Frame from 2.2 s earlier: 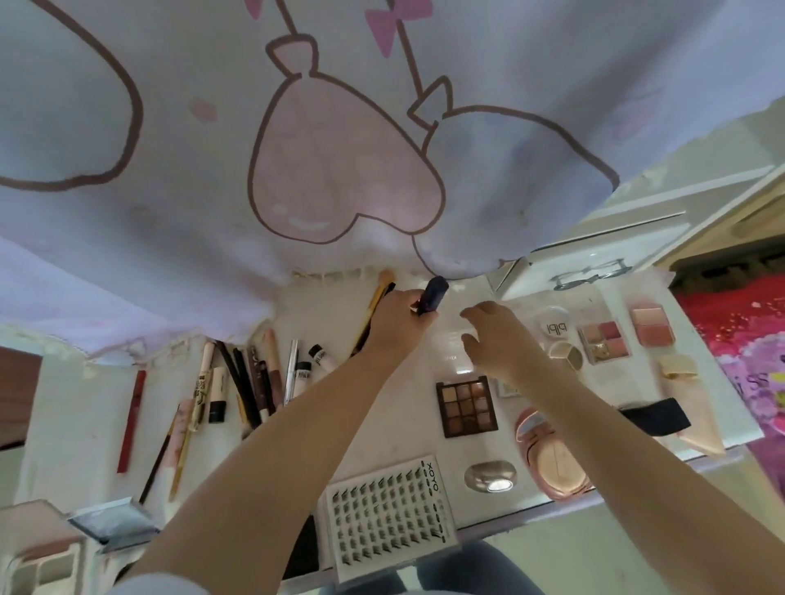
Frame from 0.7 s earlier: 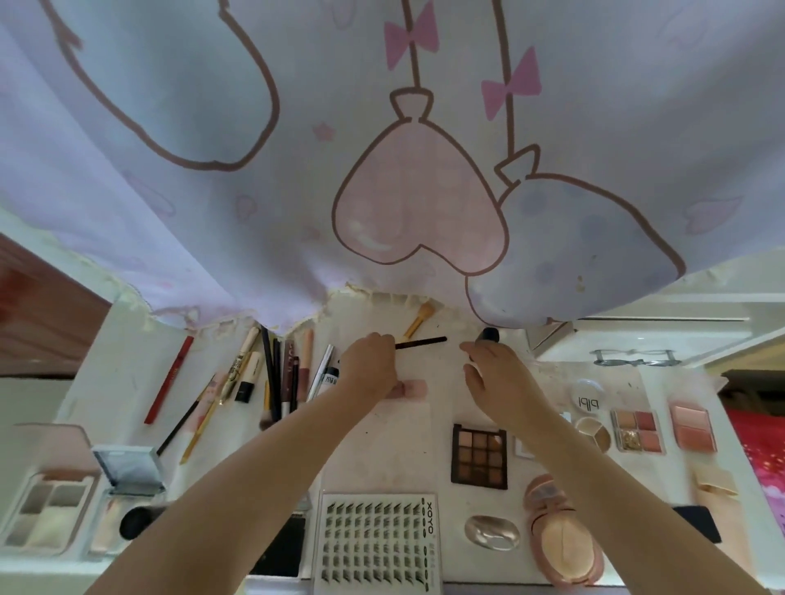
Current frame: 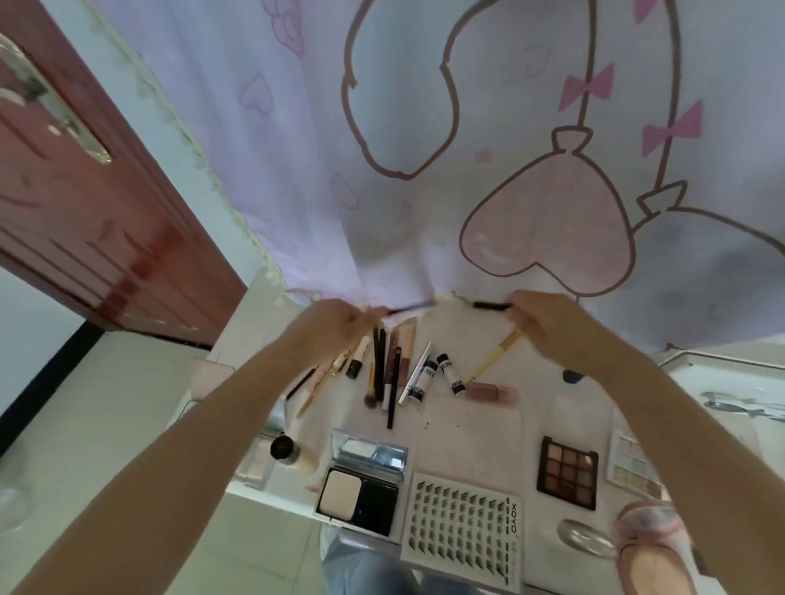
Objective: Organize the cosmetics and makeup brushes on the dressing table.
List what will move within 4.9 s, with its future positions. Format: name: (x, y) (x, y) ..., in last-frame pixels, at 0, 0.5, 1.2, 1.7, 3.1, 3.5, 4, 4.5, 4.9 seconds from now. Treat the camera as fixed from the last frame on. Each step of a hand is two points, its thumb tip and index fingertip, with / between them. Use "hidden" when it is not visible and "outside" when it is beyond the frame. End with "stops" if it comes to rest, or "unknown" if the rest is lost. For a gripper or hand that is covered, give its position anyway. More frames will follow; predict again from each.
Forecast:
black eyeliner pencil: (405, 308) (345, 304) (275, 290) (285, 330) (294, 342) stops
slim pink lipstick: (318, 378) (318, 378) (318, 378) (318, 378) (310, 332) (338, 316) (426, 315) (396, 344) (460, 382)
left hand: (384, 306)/(343, 337) (315, 302)/(270, 333) (244, 285)/(195, 311) (269, 332)/(272, 338) (300, 343)/(312, 318) (328, 318)/(326, 333) (352, 325)/(326, 344) (380, 337)/(390, 347) (455, 382)/(433, 392)
right hand: (503, 309)/(506, 323) (403, 290)/(397, 293) (301, 277)/(298, 273) (292, 305)/(288, 290) (306, 340)/(314, 343) (348, 309)/(334, 313) (465, 314)/(439, 322) (421, 336)/(407, 338) (474, 387)/(474, 378)

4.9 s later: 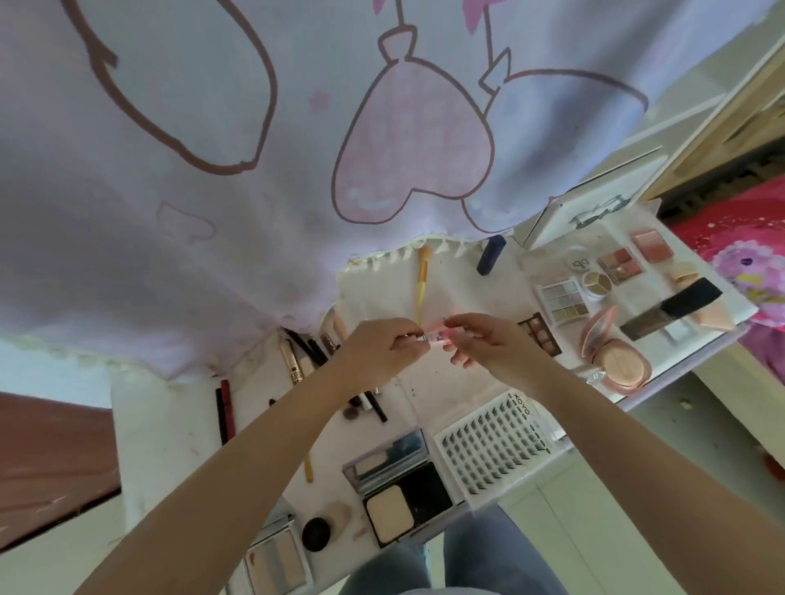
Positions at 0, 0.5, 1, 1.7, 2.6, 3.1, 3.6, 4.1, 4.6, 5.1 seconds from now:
slim pink lipstick: (429, 336) (478, 262) (480, 257) (482, 250) hidden hidden hidden hidden hidden hidden
mauve lip gloss with pink cap: (438, 327) (438, 327) (438, 327) (438, 327) (448, 288) (398, 307) (449, 276) (444, 280) (475, 272) (490, 259)
left hand: (425, 339)/(414, 362) (475, 258)/(456, 267) (476, 247)/(477, 250) (414, 298)/(406, 291) (446, 300)/(435, 297) (404, 308)/(411, 329) (437, 299)/(451, 308) (442, 293)/(450, 310) (483, 272)/(484, 294) (475, 237)/(508, 278)
right hand: (444, 332)/(434, 324) (516, 288)/(508, 277) (517, 293)/(501, 275) (469, 310)/(456, 298) (478, 277)/(451, 280) (493, 233)/(471, 220) (470, 258)/(448, 248) (458, 253)/(432, 254) (472, 240)/(474, 276) (510, 207)/(491, 241)

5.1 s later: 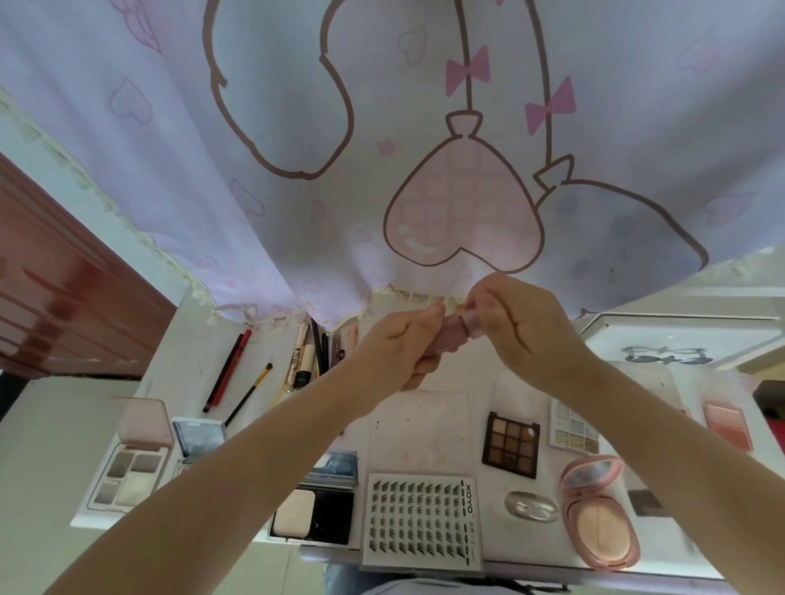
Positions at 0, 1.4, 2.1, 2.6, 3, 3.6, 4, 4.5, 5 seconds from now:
mauve lip gloss with pink cap: (454, 330) (448, 315) (456, 320) (458, 326) (460, 336) (470, 344) (466, 334) (490, 338) (494, 345)
left hand: (442, 303)/(452, 353) (451, 326)/(439, 314) (461, 326)/(448, 320) (469, 336)/(451, 334) (464, 344)/(458, 341) (471, 352)/(463, 351) (476, 352)/(476, 344) (492, 344)/(488, 351) (450, 345)/(442, 331)
right hand: (472, 289)/(457, 314) (466, 314)/(454, 297) (471, 293)/(464, 312) (470, 306)/(470, 321) (471, 326)/(468, 321) (488, 342)/(477, 325) (522, 370)/(517, 358) (509, 377)/(514, 362) (509, 378)/(512, 361)

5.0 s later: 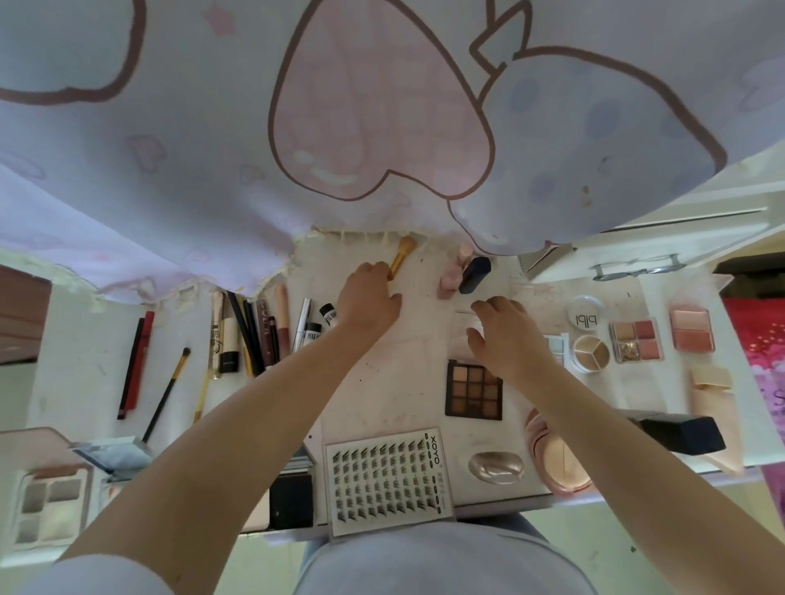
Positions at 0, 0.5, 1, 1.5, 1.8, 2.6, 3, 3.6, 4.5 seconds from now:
yellow-handled blush brush: (399, 260) (366, 280) (153, 345) (160, 338) (150, 334) (174, 340) stops
white makeup stick with black ends: (330, 315) (326, 314) (323, 313) (333, 316) (334, 312) (166, 235) (117, 155) (200, 245) (155, 286)
left hand: (397, 292)/(386, 273) (350, 300)/(344, 307) (148, 393)/(153, 397) (143, 383)/(158, 380) (173, 366)/(168, 357) (63, 248)/(70, 241) (72, 163)/(20, 152) (199, 228)/(211, 194) (189, 336)/(191, 338)
right hand: (466, 324)/(469, 299) (426, 326)/(426, 305) (290, 359)/(301, 356) (320, 315)/(332, 299) (330, 321)/(334, 288) (212, 176)/(162, 242) (163, 158)/(130, 202) (129, 123)/(205, 266) (133, 103)/(254, 307)

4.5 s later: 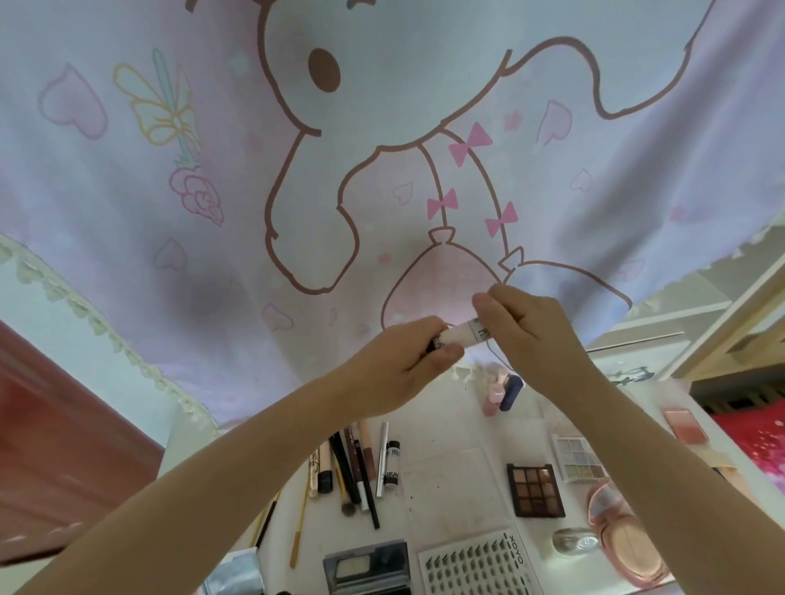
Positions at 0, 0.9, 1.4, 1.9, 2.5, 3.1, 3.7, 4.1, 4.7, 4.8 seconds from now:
white makeup stick with black ends: (462, 335) (445, 338) (455, 341) (465, 358) (468, 383) (480, 383) stops
white makeup stick with black ends: (391, 465) (391, 465) (391, 465) (391, 465) (391, 465) (391, 465) (391, 465) (390, 464) (382, 420) (379, 426)
left hand: (473, 350)/(450, 364) (439, 357)/(428, 348) (452, 353)/(434, 354) (462, 362)/(443, 362) (467, 395)/(465, 392) (472, 399)/(476, 400) (392, 439)/(385, 436) (347, 460)/(344, 460) (355, 450)/(350, 441) (365, 438)/(363, 424)
right hand: (464, 289)/(501, 333) (462, 315)/(460, 344) (473, 340)/(470, 330) (487, 356)/(478, 348) (514, 436)/(509, 421) (517, 440)/(513, 419) (463, 447)/(458, 447) (381, 464)/(394, 442) (398, 417)/(394, 413) (399, 418)/(391, 415)

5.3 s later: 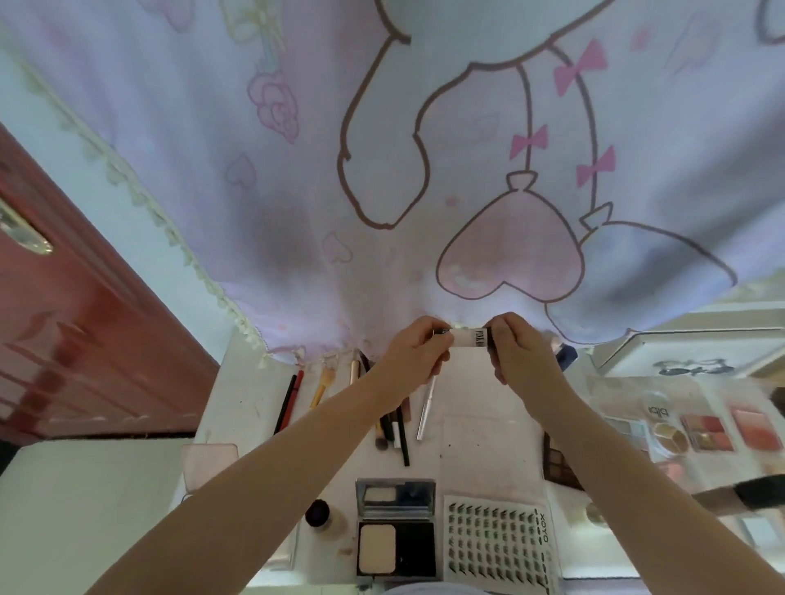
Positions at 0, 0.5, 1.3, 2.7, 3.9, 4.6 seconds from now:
white makeup stick with black ends: (465, 337) (495, 357) (483, 369) (484, 360) (500, 358) (524, 361)
left hand: (447, 334)/(456, 340) (467, 320)/(465, 364) (465, 367)/(468, 352) (473, 359)/(468, 349) (491, 379)/(493, 372) (518, 377)/(517, 378)
right hand: (491, 319)/(486, 339) (522, 302)/(529, 354) (494, 356)/(490, 352) (494, 353)/(493, 361) (516, 403)/(515, 387) (508, 433)/(510, 411)

